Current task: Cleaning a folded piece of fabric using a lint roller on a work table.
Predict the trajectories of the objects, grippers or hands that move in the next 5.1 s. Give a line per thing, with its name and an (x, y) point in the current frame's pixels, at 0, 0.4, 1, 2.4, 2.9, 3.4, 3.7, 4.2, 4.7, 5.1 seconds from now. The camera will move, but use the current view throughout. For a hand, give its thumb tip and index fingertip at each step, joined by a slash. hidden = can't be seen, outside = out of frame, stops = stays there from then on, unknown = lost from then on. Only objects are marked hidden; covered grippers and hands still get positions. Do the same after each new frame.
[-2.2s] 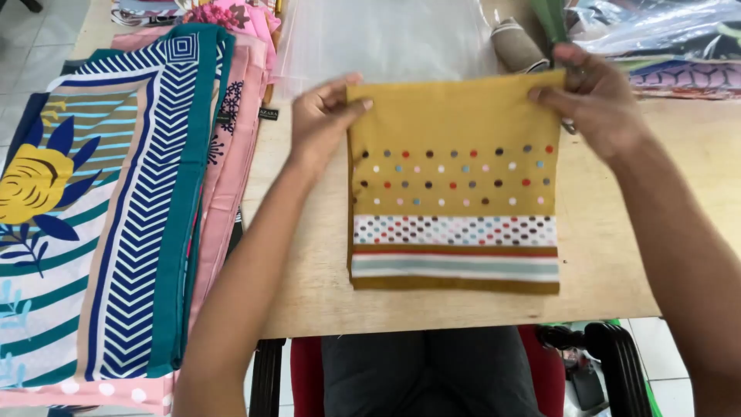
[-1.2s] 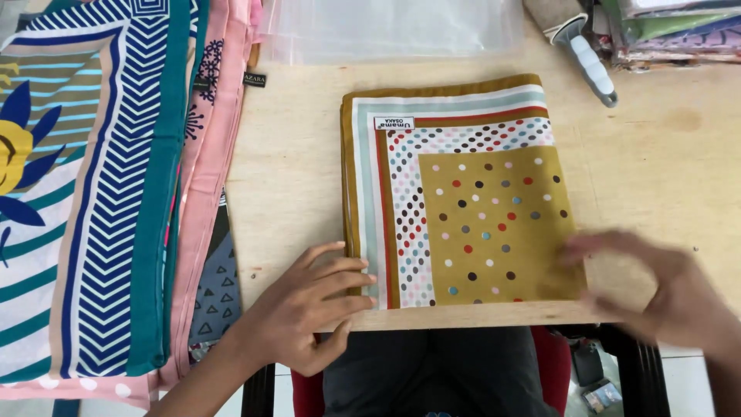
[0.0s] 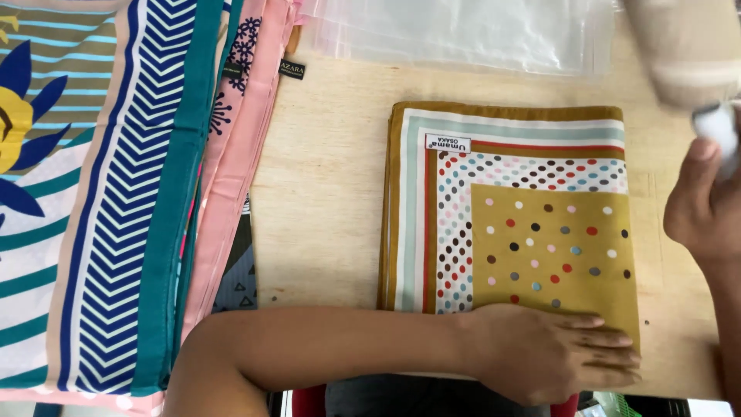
lint roller with white-grey handle: (700, 90) (505, 127) (521, 162) (519, 156) (534, 230) (532, 126) (567, 152) (599, 169) (616, 107) (635, 173)
left hand: (577, 386)/(635, 379) (590, 398)/(636, 382) (587, 384)/(635, 377) (581, 391)/(639, 383) (580, 386)/(643, 383) (579, 383)/(641, 382) (577, 385)/(638, 383) (579, 388)/(639, 383) (579, 389)/(640, 385) (577, 395)/(641, 387)
right hand: (701, 153)/(706, 126) (559, 103)/(578, 160) (539, 137)/(545, 160) (547, 141)/(548, 161) (560, 153)/(566, 180) (578, 113)/(569, 148) (602, 114)/(600, 146) (637, 119)/(627, 145) (648, 104)/(643, 139) (643, 118)/(624, 147)

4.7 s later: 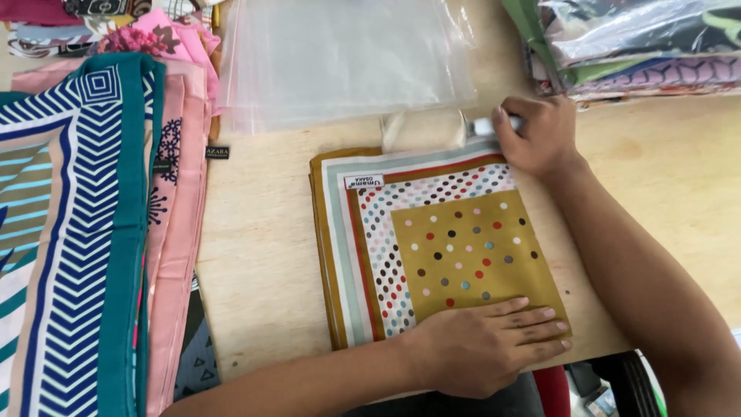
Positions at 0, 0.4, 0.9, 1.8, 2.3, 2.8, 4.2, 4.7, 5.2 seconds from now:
lint roller with white-grey handle: (454, 129) (485, 172) (479, 139) (500, 143) (500, 147) (512, 187) (490, 149) (435, 164) (449, 215)
right hand: (501, 116)/(511, 142) (501, 127)/(501, 150) (524, 121)/(525, 148) (555, 124)/(549, 146) (559, 125)/(557, 147) (558, 132)/(553, 150) (552, 130)/(540, 149) (501, 145)/(487, 154) (503, 161)/(489, 176)

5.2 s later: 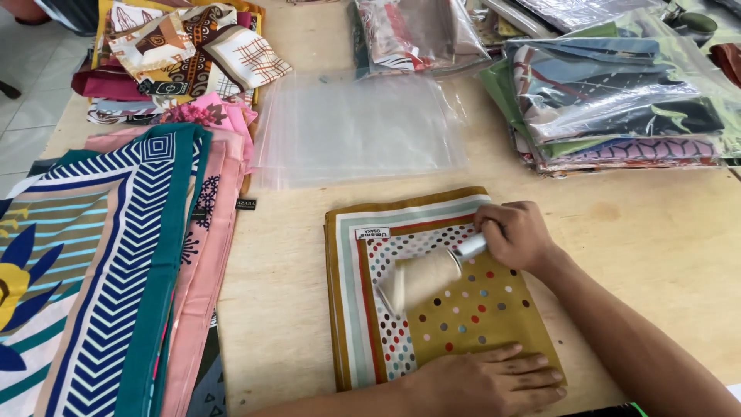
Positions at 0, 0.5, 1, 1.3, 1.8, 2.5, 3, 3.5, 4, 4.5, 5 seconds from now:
lint roller with white-grey handle: (443, 265) (425, 228) (438, 217) (465, 197) (415, 275) (404, 288) (404, 333) (430, 364) (413, 304) (451, 349) (438, 273)
left hand: (519, 407)/(558, 394) (520, 411)/(561, 396) (539, 414)/(576, 387) (375, 232)/(394, 221) (349, 234)/(366, 231) (354, 239)/(366, 228) (354, 235)/(365, 220) (353, 232)/(363, 216) (352, 232)/(362, 217) (353, 234)/(362, 225) (352, 237)/(362, 226)
right hand: (489, 219)/(478, 232) (487, 210)/(473, 224) (497, 200)/(476, 209) (510, 196)/(486, 195) (460, 240)/(449, 240) (444, 269)/(454, 287) (443, 297)/(448, 315) (450, 309)/(460, 327) (459, 281)/(470, 303) (466, 278)/(490, 299) (475, 241)/(500, 275)

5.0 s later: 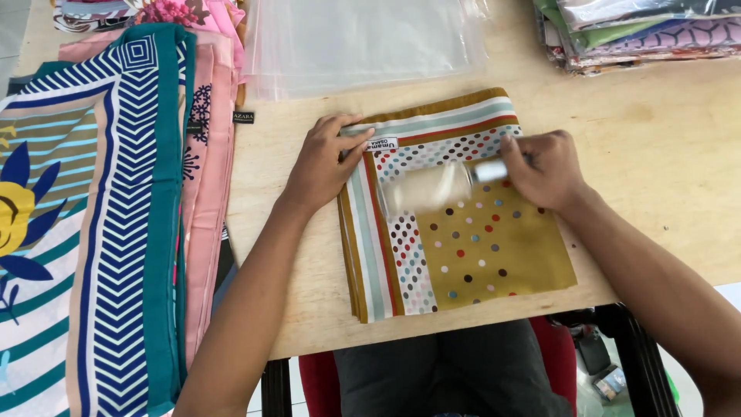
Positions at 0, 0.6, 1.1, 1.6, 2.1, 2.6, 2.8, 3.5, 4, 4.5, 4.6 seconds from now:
lint roller with white-grey handle: (459, 180) (514, 213) (522, 173) (537, 214) (545, 156) (549, 187) (569, 194) (536, 204) (543, 201) (553, 244) (544, 204)
right hand: (501, 142)/(526, 180) (549, 160)/(552, 187) (569, 138)/(585, 174) (569, 144)/(578, 172) (587, 133)/(609, 167) (590, 151)/(605, 172) (601, 149)/(615, 175) (579, 161)/(602, 190) (589, 155)/(604, 190) (586, 172)/(597, 196) (589, 161)/(589, 184)

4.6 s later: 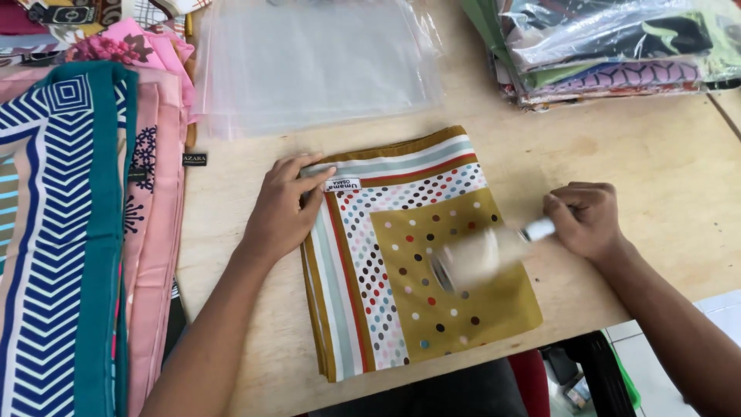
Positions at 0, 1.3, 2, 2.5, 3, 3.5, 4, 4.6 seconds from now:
lint roller with white-grey handle: (507, 243) (521, 164) (527, 202) (503, 156) (513, 183) (500, 144) (513, 200) (511, 119)
left hand: (323, 188)/(335, 169) (318, 191)/(328, 170) (440, 313)/(460, 288) (436, 309)/(458, 282) (437, 304)/(460, 283) stops
right hand: (545, 202)/(547, 222) (581, 154)/(578, 196) (564, 168)/(581, 198) (560, 123)/(565, 159) (557, 136)/(555, 167) (558, 129)/(553, 160) (557, 141)/(552, 170) (574, 111)/(565, 151)

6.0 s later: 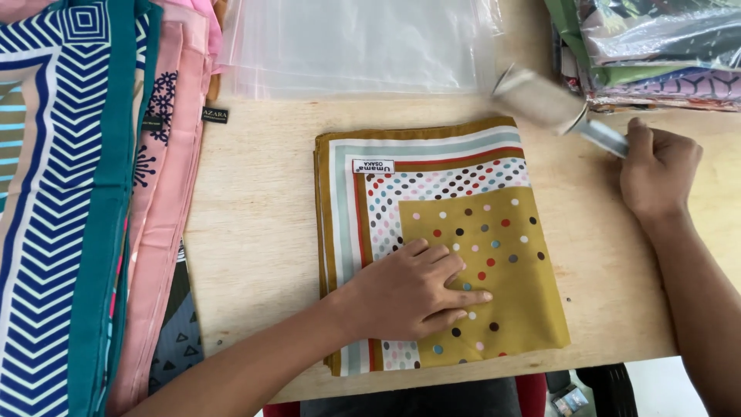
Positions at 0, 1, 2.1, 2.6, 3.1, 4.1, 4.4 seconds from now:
mustard polka-dot folded scarf: (438, 243) (438, 243) (439, 241) (442, 238) (442, 234) (461, 213) (448, 250)
lint roller with white-grey handle: (572, 116) (522, 66) (540, 74) stops
left hand: (462, 313)/(489, 295) (397, 218)/(394, 225) (349, 196)/(331, 212) (353, 204)/(330, 203) (353, 218)/(322, 174) (334, 255)/(303, 199) (335, 311)/(321, 259)
right hand: (637, 124)/(621, 165) (524, 133)/(518, 112) (501, 186)/(519, 191) (515, 218)/(553, 235) (513, 208)/(509, 210) (565, 245)/(557, 247) (551, 302)/(541, 284)

